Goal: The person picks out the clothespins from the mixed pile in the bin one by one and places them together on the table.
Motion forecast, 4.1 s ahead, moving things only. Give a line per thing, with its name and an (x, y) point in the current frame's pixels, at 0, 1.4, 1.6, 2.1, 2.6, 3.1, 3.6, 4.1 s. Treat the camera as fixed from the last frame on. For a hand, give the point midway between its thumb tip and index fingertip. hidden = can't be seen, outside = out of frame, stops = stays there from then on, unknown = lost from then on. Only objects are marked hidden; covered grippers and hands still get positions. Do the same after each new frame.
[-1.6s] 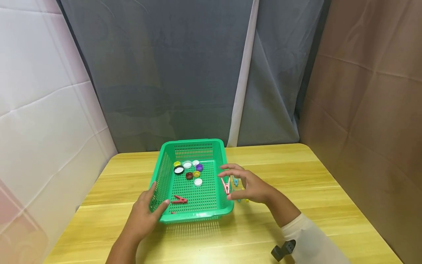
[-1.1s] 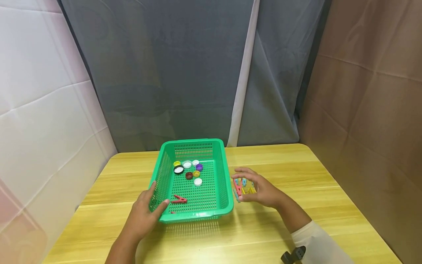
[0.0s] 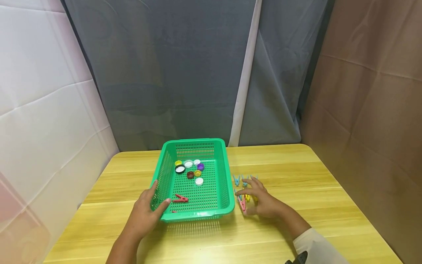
right hand: (231, 203) (228, 211) (228, 211) (227, 209) (227, 202) (229, 188) (219, 174) (197, 176)

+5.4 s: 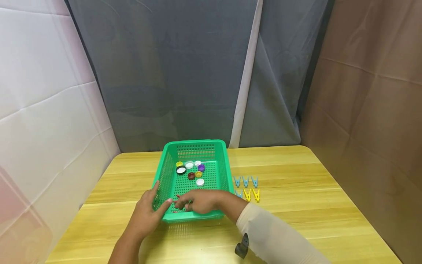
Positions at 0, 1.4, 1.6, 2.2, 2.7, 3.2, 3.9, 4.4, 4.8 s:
red clothespin: (176, 212) (177, 210) (177, 210) hidden hidden (188, 205) (192, 201) (193, 196) (204, 192)
right hand: (172, 208) (177, 210) (176, 210) (176, 210) (175, 210) (176, 205) (177, 196) (181, 187) (192, 183)

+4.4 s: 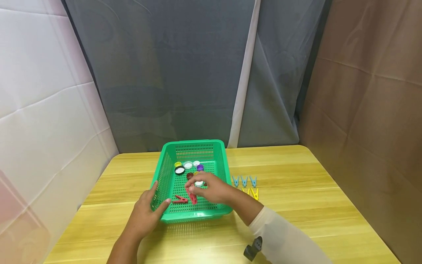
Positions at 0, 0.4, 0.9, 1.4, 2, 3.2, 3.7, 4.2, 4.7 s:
red clothespin: (192, 197) (202, 192) (222, 186) (242, 191) (250, 196) (250, 210) stops
right hand: (179, 188) (190, 183) (210, 178) (231, 182) (239, 188) (238, 203) (239, 198) (240, 207) (239, 209)

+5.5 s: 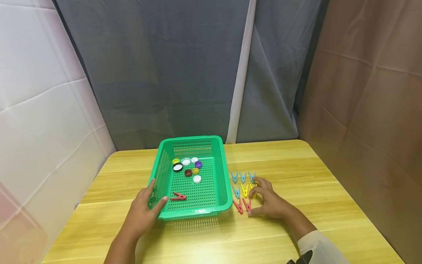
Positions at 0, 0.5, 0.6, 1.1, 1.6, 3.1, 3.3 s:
right hand: (240, 206) (237, 203) (234, 203) (231, 209) (230, 208) (203, 167) (194, 169)

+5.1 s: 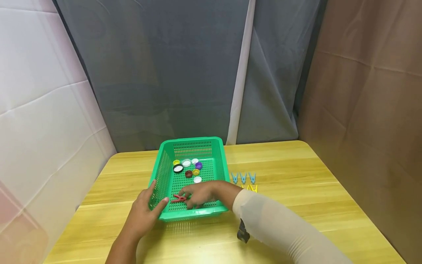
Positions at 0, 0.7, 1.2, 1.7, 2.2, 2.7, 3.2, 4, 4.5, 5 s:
red clothespin: (180, 199) (182, 192) (186, 188) (187, 186) (191, 176) (205, 185) hidden hidden hidden hidden
right hand: (174, 201) (175, 196) (181, 188) (185, 189) (189, 179) (192, 179) (187, 179) (194, 185) (190, 183) (189, 184)

